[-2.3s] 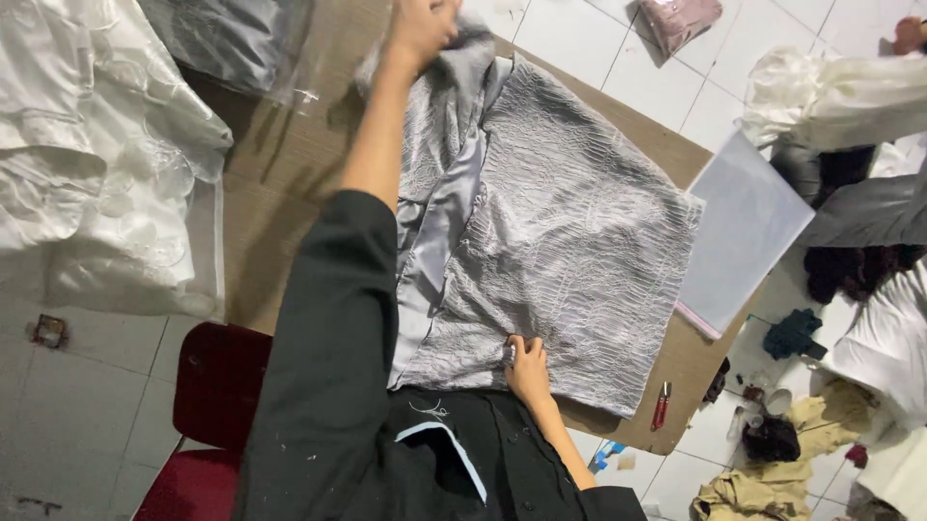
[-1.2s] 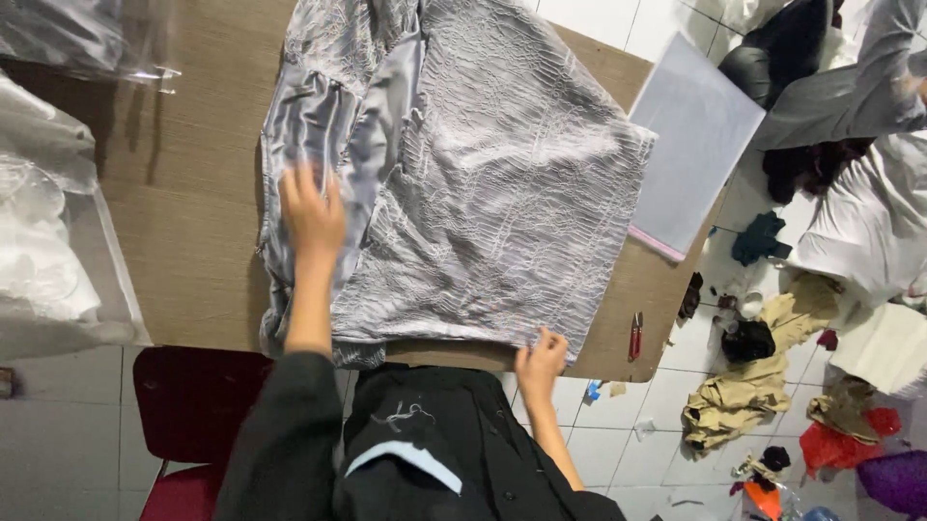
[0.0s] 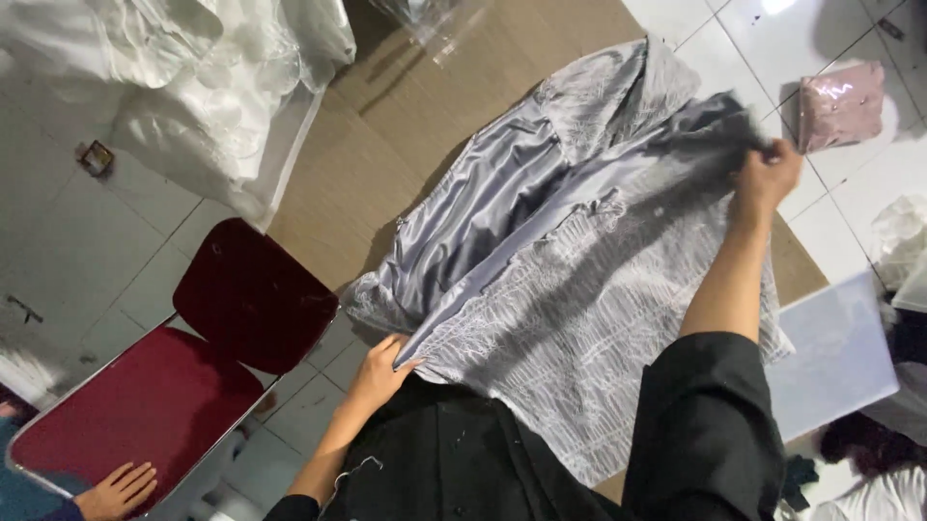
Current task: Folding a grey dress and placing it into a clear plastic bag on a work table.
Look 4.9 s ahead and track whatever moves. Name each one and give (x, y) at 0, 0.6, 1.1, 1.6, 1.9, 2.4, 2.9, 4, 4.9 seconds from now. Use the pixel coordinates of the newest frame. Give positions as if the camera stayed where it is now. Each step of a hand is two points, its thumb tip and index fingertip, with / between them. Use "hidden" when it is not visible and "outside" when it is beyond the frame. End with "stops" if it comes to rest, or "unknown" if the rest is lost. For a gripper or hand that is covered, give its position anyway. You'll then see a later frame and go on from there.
grey textured dress with satin lining: (579, 260) (544, 243) (520, 232) (518, 224) (514, 220) (510, 233) (545, 247) (547, 275) (573, 256)
left hand: (421, 357)/(412, 344) (372, 282)/(363, 267) (350, 263)/(333, 246) (370, 319)/(355, 318) (335, 312)/(331, 317) (354, 325)/(328, 308) (331, 314)/(310, 300) (356, 337)/(337, 329) (454, 185)/(455, 194)
right hand: (762, 152)/(766, 149) (601, 100)/(577, 58) (567, 61)/(571, 29) (664, 53)/(663, 38) (625, 41)/(650, 17) (502, 140)/(534, 108) (543, 337)/(563, 326) (562, 453)/(560, 454) (641, 402)/(643, 404)

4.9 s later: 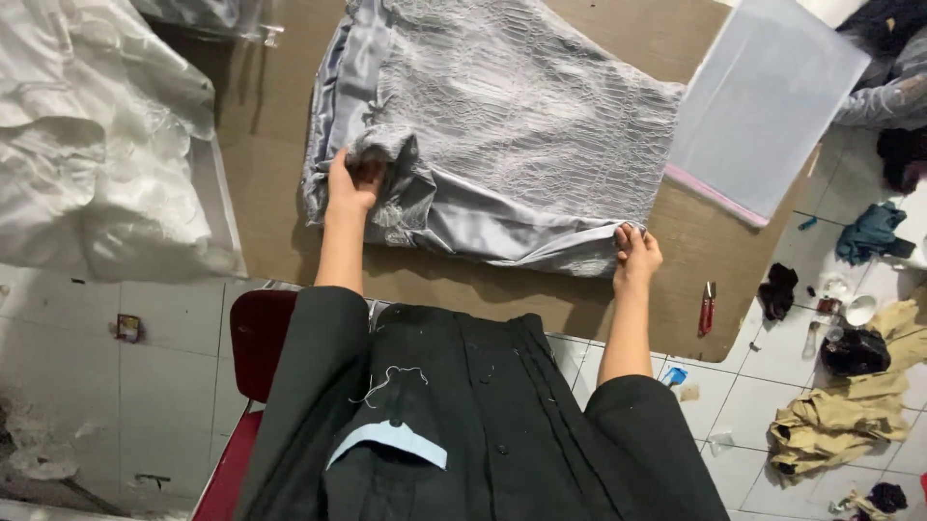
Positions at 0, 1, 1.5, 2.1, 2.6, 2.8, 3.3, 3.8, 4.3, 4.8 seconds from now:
grey textured dress with satin lining: (485, 137) (486, 149) (486, 130) (484, 133) (485, 126) (487, 119) (479, 140) (475, 151) (478, 164) (476, 162)
left hand: (346, 143)/(357, 152) (392, 233)/(353, 218) (324, 74)/(275, 42) (416, 201)/(419, 176) (373, 184)/(337, 157) (371, 183)/(337, 154) (306, 202)/(286, 197) (309, 213)/(299, 214) (401, 225)/(400, 203) (410, 218)/(401, 208)
right hand: (634, 225)/(639, 226) (556, 242)/(564, 227) (576, 232)/(575, 223) (555, 218)/(557, 217) (593, 218)/(625, 199) (597, 217)/(629, 195) (635, 247)/(663, 245) (622, 263)/(631, 266) (596, 249)/(601, 242) (593, 246)/(607, 230)

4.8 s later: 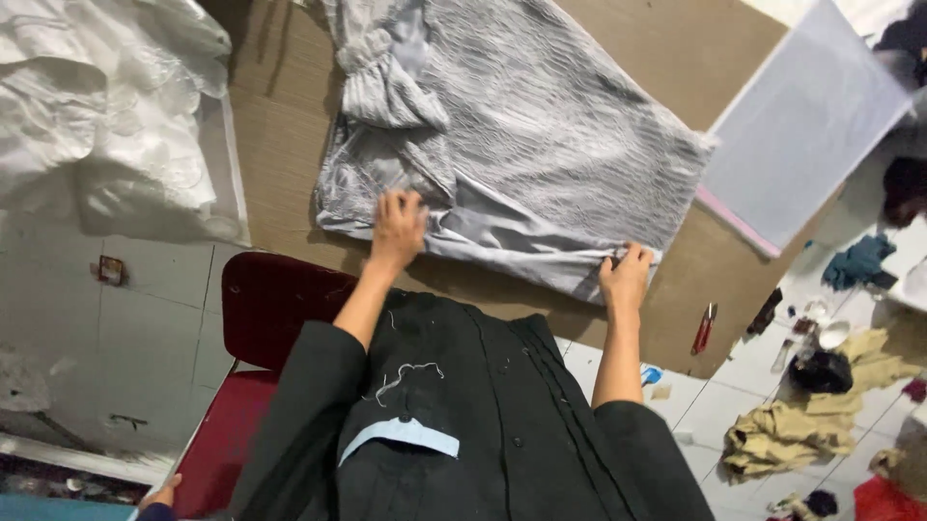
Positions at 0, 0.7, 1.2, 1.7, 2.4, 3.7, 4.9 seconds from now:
grey textured dress with satin lining: (500, 159) (477, 114) (461, 134) (477, 154) (502, 160) (532, 139) (496, 193)
left hand: (425, 209)/(417, 198) (389, 230)/(384, 219) (323, 199)/(330, 203) (309, 196)/(329, 201) (330, 191)/(323, 203) outside (410, 215)/(360, 183)
right hand: (605, 259)/(622, 245) (365, 42)/(378, 17) (560, 28)/(525, 1) (577, 215)/(578, 232) (581, 253)/(583, 236) (676, 149)/(700, 132) (617, 265)/(635, 240)

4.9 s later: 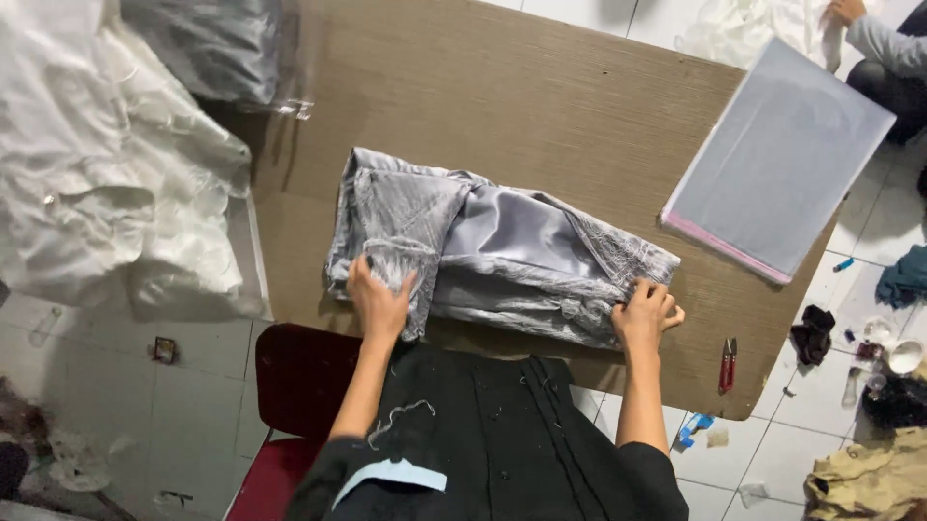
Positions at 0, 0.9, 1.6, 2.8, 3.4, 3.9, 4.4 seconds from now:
grey textured dress with satin lining: (492, 253) (491, 252) (494, 261) (494, 273) stops
left hand: (413, 282)/(367, 257) (388, 267)/(368, 271) (351, 233)/(354, 241) (396, 210)/(355, 188) (411, 201)/(376, 179) (356, 190)/(341, 187) (342, 177)/(336, 185)
right hand: (622, 310)/(636, 285) (614, 275)/(625, 262) (658, 261)/(652, 253) (600, 274)/(639, 259) (608, 267)/(645, 251) (664, 273)/(688, 272) (676, 257)/(690, 265)

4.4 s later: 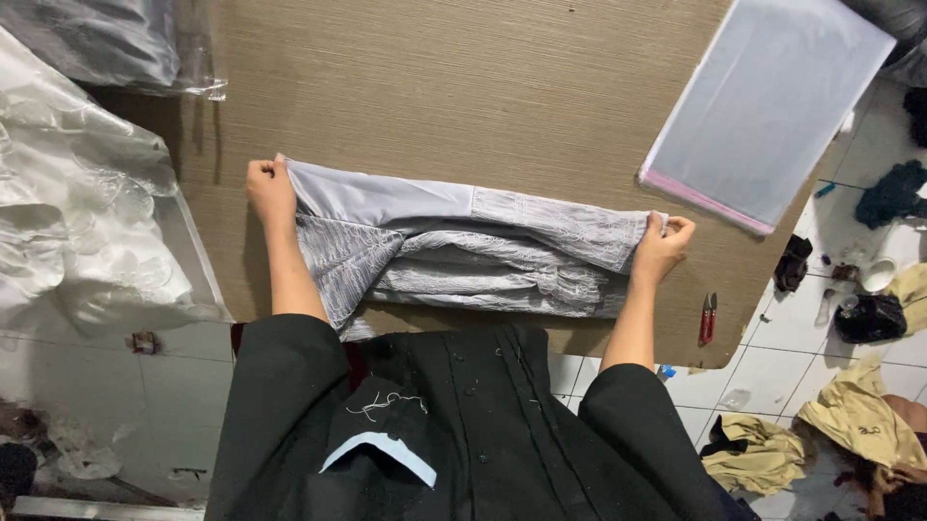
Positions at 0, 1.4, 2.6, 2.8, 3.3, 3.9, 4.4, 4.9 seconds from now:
grey textured dress with satin lining: (463, 249) (470, 246) (464, 246) (458, 261) (451, 253) (420, 312) (451, 268) (463, 245)
left hand: (279, 157)/(274, 167) (353, 167)/(301, 147) (259, 245)/(228, 242) (293, 330)/(285, 333) (366, 364)/(363, 372) (314, 368)/(338, 355) (315, 222)/(315, 207) (351, 207)/(321, 184)
right hand: (655, 215)/(670, 222) (605, 208)/(653, 194) (604, 208)/(656, 188) (452, 210)/(468, 169) (315, 252)/(298, 215) (335, 437)/(294, 381) (523, 262)/(531, 239) (579, 262)/(590, 245)

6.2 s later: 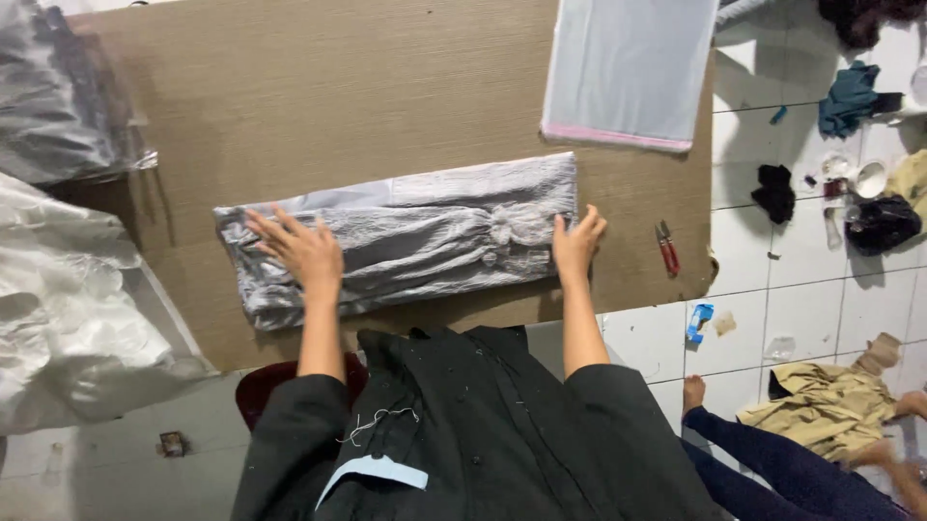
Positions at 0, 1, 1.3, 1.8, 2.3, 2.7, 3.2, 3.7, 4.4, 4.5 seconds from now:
grey textured dress with satin lining: (406, 239) (385, 247) (374, 249) (372, 251) (373, 247) (375, 244) (372, 246) (386, 252) stops
left hand: (324, 226)/(280, 206) (533, 210)/(516, 195) (501, 200)/(494, 195) (531, 186)/(477, 172) (508, 167)/(507, 156) (494, 169)/(517, 140) (515, 188)/(510, 157) (513, 221)/(508, 189) (503, 239)/(494, 206) (495, 237)/(484, 203)
right hand: (558, 219)/(586, 207) (541, 235)/(547, 197) (519, 240)/(514, 213) (497, 255)/(499, 221) (485, 259)/(492, 221) (482, 260)/(491, 220) (503, 252)/(499, 216) (520, 290)/(511, 261) (543, 241)/(520, 221) (531, 237)/(506, 226)

